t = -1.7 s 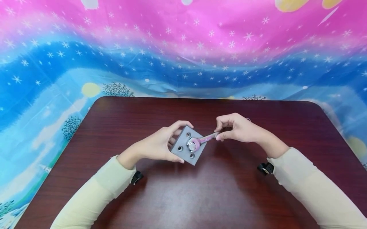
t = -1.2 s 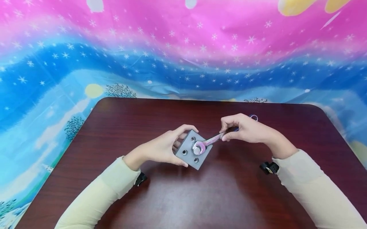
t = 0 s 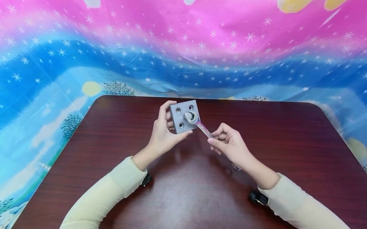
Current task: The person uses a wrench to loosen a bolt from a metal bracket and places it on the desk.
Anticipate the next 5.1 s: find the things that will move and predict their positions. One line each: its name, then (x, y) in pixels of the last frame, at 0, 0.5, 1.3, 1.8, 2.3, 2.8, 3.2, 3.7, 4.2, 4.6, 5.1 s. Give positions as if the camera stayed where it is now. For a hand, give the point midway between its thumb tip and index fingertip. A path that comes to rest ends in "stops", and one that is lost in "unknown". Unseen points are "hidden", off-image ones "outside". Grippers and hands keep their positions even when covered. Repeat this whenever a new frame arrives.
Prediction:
square gray metal bracket with holes: (185, 116) (185, 118) (187, 136) (190, 157) (188, 152) (187, 148) (184, 145) (184, 145) (188, 143) (190, 140) (191, 139)
silver combination wrench: (212, 139) (210, 138) (216, 136) (216, 139) (221, 136) (228, 130) (235, 128) (235, 130) (231, 128) stops
steel hex bolt: (189, 116) (188, 117) (190, 136) (192, 157) (190, 152) (190, 149) (187, 146) (188, 145) (190, 143) (193, 140) (194, 140)
left hand: (185, 118) (185, 119) (188, 136) (191, 155) (189, 151) (188, 148) (186, 145) (188, 143) (192, 140) (194, 136) (191, 135)
right hand: (213, 139) (210, 139) (218, 137) (216, 144) (221, 140) (227, 134) (231, 131) (230, 132) (227, 131) (227, 131) (224, 134)

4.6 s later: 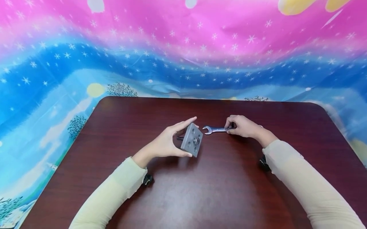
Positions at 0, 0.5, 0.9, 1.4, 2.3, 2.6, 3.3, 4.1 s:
square gray metal bracket with holes: (192, 141) (193, 140) (196, 146) (199, 145) (198, 142) stops
left hand: (196, 137) (193, 136) (200, 146) (204, 144) stops
right hand: (229, 131) (226, 135) (219, 147) (208, 147) (204, 144) stops

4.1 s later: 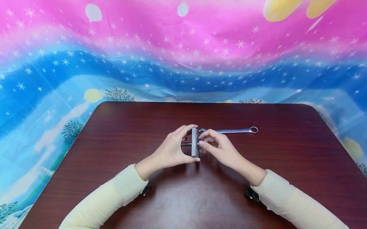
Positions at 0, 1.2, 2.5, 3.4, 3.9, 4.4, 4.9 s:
square gray metal bracket with holes: (195, 142) (195, 141) (196, 136) (196, 132) stops
steel hex bolt: (191, 144) (191, 142) (193, 137) (194, 134) stops
left hand: (200, 143) (200, 141) (201, 137) (202, 133) stops
right hand: (201, 142) (202, 139) (203, 135) (203, 135) (204, 132) stops

